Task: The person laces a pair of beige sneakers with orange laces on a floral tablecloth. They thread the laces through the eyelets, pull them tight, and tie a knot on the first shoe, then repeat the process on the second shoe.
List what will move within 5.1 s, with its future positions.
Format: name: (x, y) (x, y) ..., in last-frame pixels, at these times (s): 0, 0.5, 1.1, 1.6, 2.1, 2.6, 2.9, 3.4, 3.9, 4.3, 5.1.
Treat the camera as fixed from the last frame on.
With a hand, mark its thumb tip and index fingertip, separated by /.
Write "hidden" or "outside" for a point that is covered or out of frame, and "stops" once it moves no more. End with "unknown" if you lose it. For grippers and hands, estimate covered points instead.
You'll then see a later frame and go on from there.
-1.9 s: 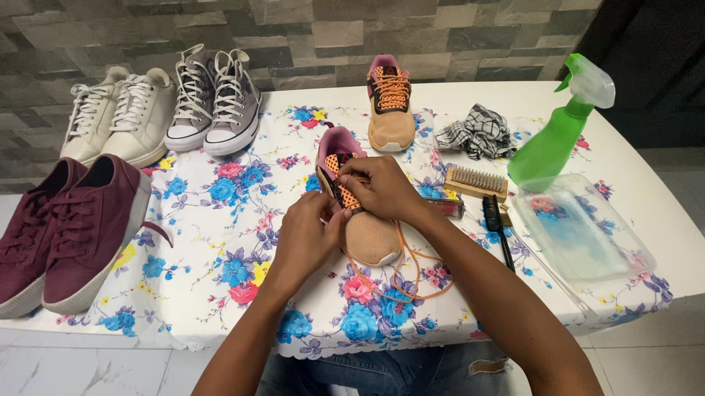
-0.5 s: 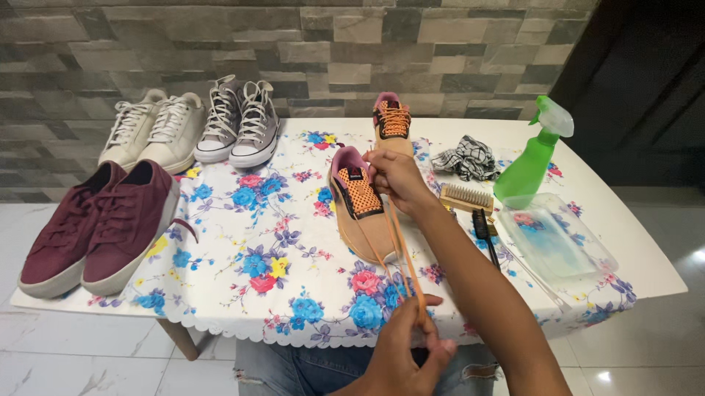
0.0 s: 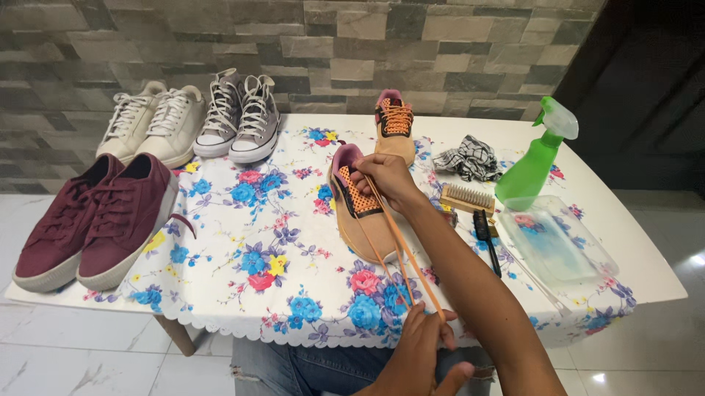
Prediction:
beige sneaker with pink lining: (362, 205) (377, 186) (362, 177) (355, 169) (355, 169) (355, 169) (355, 169) (354, 178) (360, 175) (360, 175) (352, 183)
orange shoelace: (403, 251) (388, 221) (368, 222) (371, 220) (370, 215) (392, 207) (376, 227) (369, 234) (382, 230) (382, 228) (390, 239)
left hand: (468, 354)/(451, 345) (434, 314)/(421, 266) (344, 152)/(339, 141) (364, 155)/(366, 157) (355, 131)/(356, 124) (400, 178)/(406, 175) (421, 304)/(414, 276) (407, 323)/(372, 276) (439, 341)/(424, 294) (420, 305)/(423, 280) (336, 179)/(321, 157)
right hand: (356, 165)/(352, 167) (357, 130)/(355, 133) (359, 126)/(357, 123) (353, 120)/(348, 119) (357, 135)/(352, 138) (375, 94)/(369, 97) (349, 133)/(345, 138) (345, 141)/(343, 147) (344, 142)/(343, 148) (341, 144)/(338, 152) (381, 178)/(377, 184)

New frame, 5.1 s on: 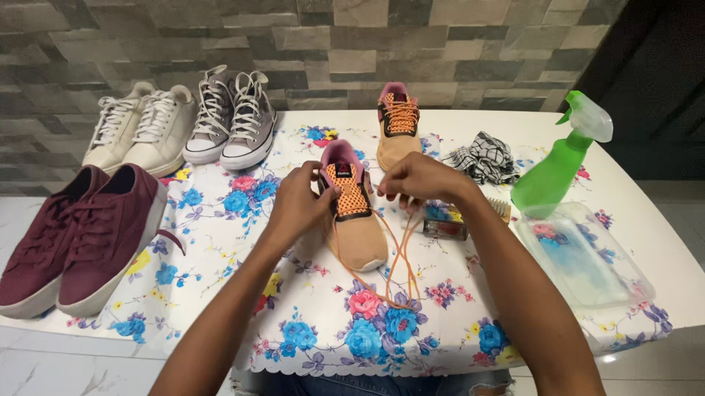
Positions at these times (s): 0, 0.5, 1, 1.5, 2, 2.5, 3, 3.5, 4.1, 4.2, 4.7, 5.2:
beige sneaker with pink lining: (351, 207) (343, 200) (339, 202) (324, 199) (321, 200) (325, 198) (334, 199) (327, 197) (336, 198) (338, 197) (342, 200) (345, 202)
orange shoelace: (398, 259) (382, 239) (380, 242) (382, 256) (377, 259) (378, 268) (383, 262) (374, 262) (376, 256) (374, 253) (367, 270) (355, 272)
left hand: (338, 191)/(320, 166) (330, 165)/(324, 145) (348, 206)/(358, 195) (316, 200)/(329, 190) (326, 201)/(330, 199) (329, 201)/(328, 198) (331, 199)/(332, 198) (320, 165)/(314, 165) (279, 141)/(292, 152) (226, 138)/(247, 140) (299, 199)/(328, 173) (324, 200)/(325, 205)
right hand: (386, 190)/(382, 196) (468, 44)/(458, 62) (355, 118)/(353, 121) (341, 195)/(336, 190) (343, 202)/(343, 203) (341, 200)/(343, 204) (342, 199)/(339, 199) (329, 193)/(326, 190) (339, 205)/(330, 173) (344, 201)/(332, 174) (349, 203)/(347, 205) (369, 234)/(373, 229)

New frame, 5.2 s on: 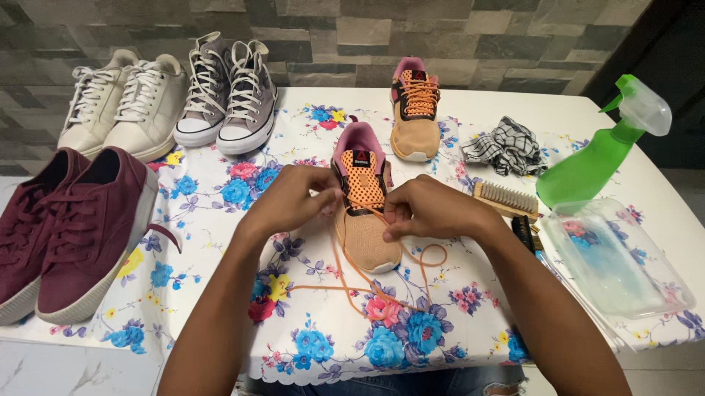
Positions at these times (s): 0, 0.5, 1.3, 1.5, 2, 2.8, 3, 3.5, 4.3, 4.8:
orange shoelace: (374, 277) (366, 276) (363, 275) (362, 276) (348, 263) (331, 266) (332, 270) (333, 269) (330, 264) (329, 264)
left hand: (339, 195)/(339, 200) (322, 180)/(326, 191) (332, 191)/(328, 197) (325, 193)/(323, 200) (365, 169)/(373, 156) (341, 190)/(339, 191) (343, 195)/(338, 192) (361, 165)/(375, 146) (335, 196)/(336, 190) (338, 194)/(331, 188)
right hand: (390, 235)/(394, 229) (400, 169)/(395, 158) (378, 193)/(378, 191) (379, 193)/(375, 192) (405, 144)/(396, 135) (348, 197)/(350, 196) (352, 193)/(355, 198) (387, 163)/(372, 124) (354, 196)/(350, 192) (343, 190)/(354, 189)

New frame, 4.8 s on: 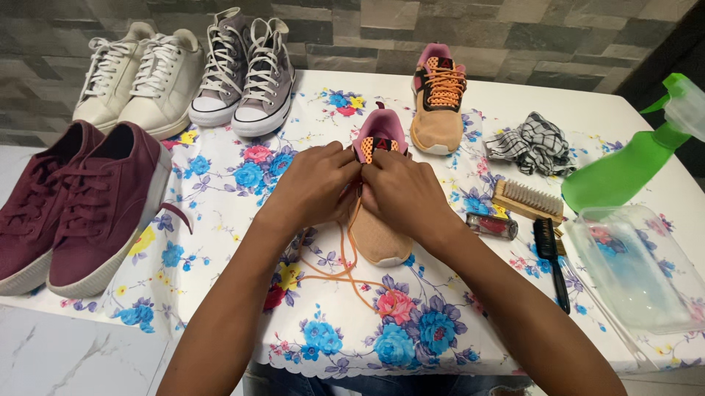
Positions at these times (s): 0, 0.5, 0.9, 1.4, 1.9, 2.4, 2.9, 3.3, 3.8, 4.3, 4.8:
orange shoelace: (343, 259) (343, 260) (346, 254) (354, 263) (351, 266) (348, 273) (348, 275) (347, 284) (351, 279) stops
left hand: (356, 187)/(349, 180) (359, 182)/(353, 196) (354, 157)/(363, 123) (405, 170)/(407, 147) (389, 166)/(390, 166) (392, 177)/(388, 178) (394, 182)/(390, 183) (395, 185)/(389, 181) (395, 188)/(391, 187) (397, 187)/(390, 189) (402, 192)/(394, 189)
right hand: (362, 183)/(372, 183) (374, 184)/(376, 187) (390, 158)/(377, 145) (407, 160)/(400, 165) (405, 184)/(411, 190) (405, 185)/(403, 190) (404, 187)/(402, 195) (401, 187)/(401, 196) (416, 196)/(414, 194) (407, 193)/(407, 186) (403, 192)/(410, 193)

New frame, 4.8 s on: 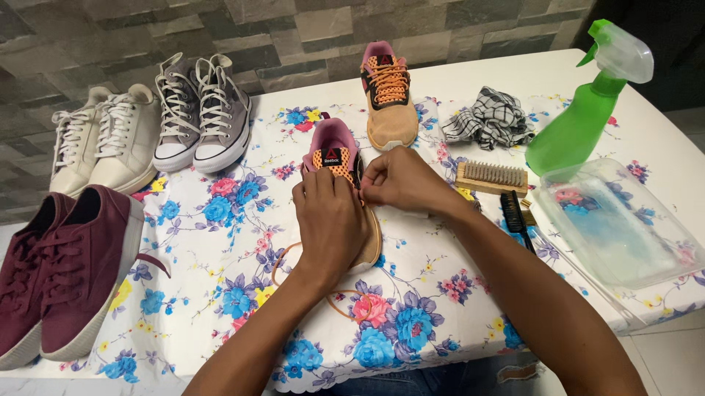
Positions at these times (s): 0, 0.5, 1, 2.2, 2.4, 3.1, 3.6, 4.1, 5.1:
orange shoelace: (327, 293) (327, 292) (328, 294) (322, 288) (320, 285) (312, 272) (317, 262) stops
left hand: (354, 196)/(344, 195) (353, 196)/(344, 194) (354, 199)/(345, 195) (351, 192)/(350, 193) (343, 180)/(345, 176) (314, 207)/(315, 206) (323, 200)/(318, 199) (328, 178)/(324, 178) (319, 221)/(327, 197)
right hand: (360, 195)/(368, 195) (367, 193)/(364, 194) (364, 201)/(366, 206) (363, 191)/(357, 188) (375, 179)/(370, 179) (349, 194)/(344, 190) (371, 169)/(373, 171) (382, 182)/(373, 187) (361, 194)/(361, 186)

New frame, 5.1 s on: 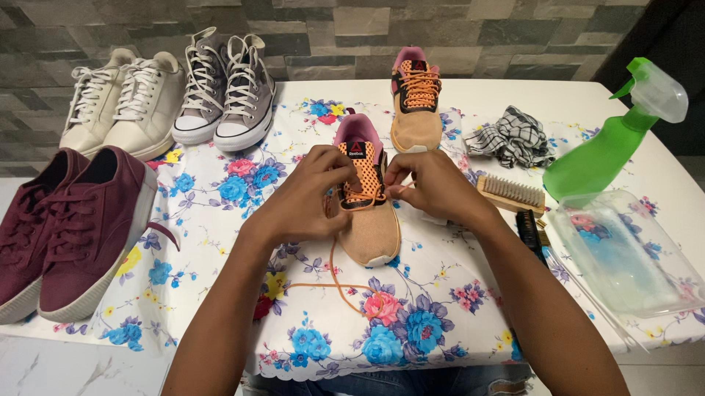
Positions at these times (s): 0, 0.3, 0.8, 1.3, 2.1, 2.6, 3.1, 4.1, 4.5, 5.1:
left hand: (346, 214)/(356, 191) (350, 200)/(351, 197) (353, 192)/(351, 190) (347, 187)/(345, 186) (337, 197)/(335, 194) (318, 177)/(318, 186) (332, 181)/(345, 182) (340, 179)/(337, 176) (340, 178)/(340, 174) (236, 131)/(225, 108)
right hand: (388, 193)/(389, 185) (397, 181)/(393, 181) (414, 178)/(408, 178) (416, 170)/(410, 170) (380, 192)/(379, 188) (390, 176)/(380, 164) (383, 159)/(374, 136) (354, 179)/(360, 181) (359, 182)/(349, 177) (384, 163)/(371, 158)

